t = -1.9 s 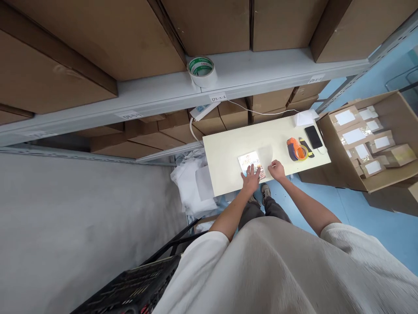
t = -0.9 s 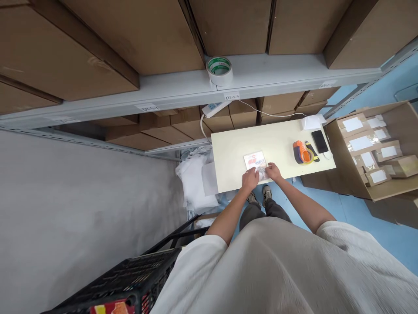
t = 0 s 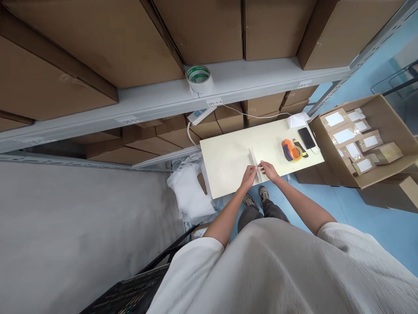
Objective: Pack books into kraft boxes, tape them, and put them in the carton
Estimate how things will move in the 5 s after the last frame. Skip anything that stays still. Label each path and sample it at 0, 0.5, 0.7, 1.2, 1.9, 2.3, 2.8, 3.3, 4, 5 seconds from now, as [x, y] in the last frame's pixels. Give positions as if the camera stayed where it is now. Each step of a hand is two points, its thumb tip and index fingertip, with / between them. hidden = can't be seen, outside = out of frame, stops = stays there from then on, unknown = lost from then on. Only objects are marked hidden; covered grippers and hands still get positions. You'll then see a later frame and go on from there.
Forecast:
small pastel-covered book: [254, 166] [243, 169] stops
black and yellow utility knife: [300, 148] [300, 148] [300, 148] [300, 148] [300, 148] [300, 148] [300, 148] [298, 144] [302, 134] [228, 170]
left hand: [256, 167]/[256, 169] [237, 177]/[239, 174] [235, 178]/[236, 173] [238, 180]/[236, 174] [235, 170]/[238, 170] [233, 179]/[231, 172] [250, 174]/[248, 166] [258, 171]/[257, 165] [256, 170]/[256, 164] [221, 190]/[223, 184]
right hand: [260, 160]/[258, 167] [245, 167]/[243, 172] [243, 170]/[242, 173] [253, 169]/[253, 167] [248, 165]/[250, 168] [268, 163]/[269, 164] [305, 155]/[302, 150] [301, 151]/[299, 147] [302, 140]/[303, 134] [229, 172]/[232, 172]

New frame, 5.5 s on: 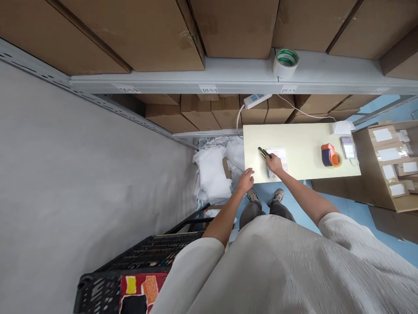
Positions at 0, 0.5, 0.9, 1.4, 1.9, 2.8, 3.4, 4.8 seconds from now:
black and yellow utility knife: [265, 154] [265, 163] [266, 176] [277, 173] [320, 150] [357, 70] [365, 72] [365, 72]
left hand: [251, 178]/[256, 173] [250, 177]/[255, 173] [249, 178]/[254, 173] [249, 178]/[254, 173] [270, 169]/[274, 165] [278, 167]/[278, 161] [278, 166]/[279, 161] [267, 164]/[264, 161]
right hand: [266, 156]/[266, 159] [267, 164]/[267, 168] [270, 178]/[269, 180] [279, 174]/[281, 181] [321, 154]/[317, 155] [360, 78]/[357, 71] [346, 102]/[338, 98] [284, 165]/[284, 163]

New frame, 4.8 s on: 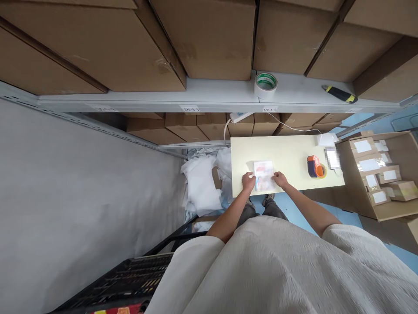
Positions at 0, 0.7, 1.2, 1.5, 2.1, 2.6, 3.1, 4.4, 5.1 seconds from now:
small pastel-covered book: [265, 176] [255, 171] [244, 156] [243, 154] [243, 153] [247, 153] stops
left hand: [256, 177]/[253, 173] [244, 173]/[245, 173] [232, 158]/[234, 156] [236, 157]/[234, 151] [235, 166]/[232, 158] [251, 176]/[248, 167] [254, 212]/[247, 204] outside outside
right hand: [273, 177]/[273, 175] [263, 173]/[264, 171] [252, 159]/[253, 155] [250, 157]/[250, 154] [257, 164]/[255, 162] [267, 168]/[265, 168] [259, 196]/[257, 195] unknown

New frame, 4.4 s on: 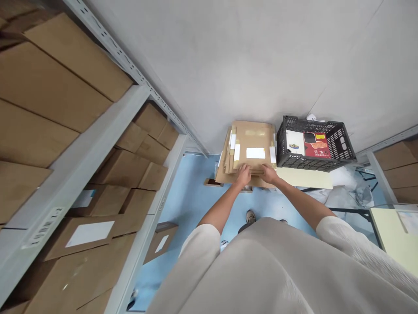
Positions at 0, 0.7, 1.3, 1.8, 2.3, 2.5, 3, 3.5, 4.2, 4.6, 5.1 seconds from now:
kraft box with white labels: [253, 147] [252, 144] [251, 145] [250, 141] [267, 127] [299, 133] outside outside outside outside outside
left hand: [248, 173]/[252, 167] [242, 168]/[248, 164] [244, 168]/[249, 161] [242, 164]/[250, 156] [253, 152]/[264, 142] [275, 154]/[289, 148] [368, 199]/[382, 200] outside [412, 233]/[417, 243] [390, 225]/[394, 231] [381, 229]/[381, 230]

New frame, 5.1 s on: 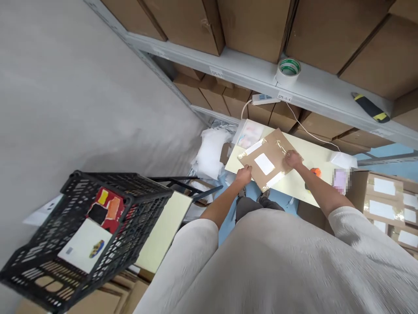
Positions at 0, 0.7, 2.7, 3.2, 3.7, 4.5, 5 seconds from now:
kraft box with white labels: [268, 160] [268, 159] [267, 160] [285, 150] [295, 157] stops
left hand: [249, 174]/[252, 171] [250, 172]/[250, 167] [251, 146]/[249, 143] [263, 134]/[265, 133] [275, 154]/[274, 149] [275, 156]/[274, 139] [277, 155]/[278, 142]
right hand: [286, 157]/[286, 154] [287, 154]/[290, 148] [290, 163]/[294, 164] [324, 152]/[317, 147] unknown

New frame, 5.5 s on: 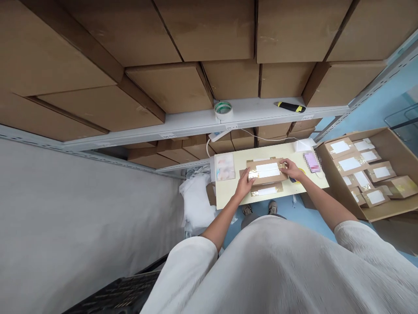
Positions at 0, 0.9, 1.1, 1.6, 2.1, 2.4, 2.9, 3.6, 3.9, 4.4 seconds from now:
orange and blue tape dispenser: [293, 178] [295, 171] [294, 171] [296, 168] [275, 157] [273, 160] [277, 163] [279, 165] [282, 167] [286, 166]
left hand: [256, 178]/[251, 167] [264, 181]/[265, 171] [264, 181]/[265, 171] [264, 181]/[265, 171] [265, 181]/[266, 171] [265, 181]/[266, 171] [265, 181]/[265, 172] [265, 181]/[266, 171] [264, 181]/[266, 171] [264, 169]/[265, 166]

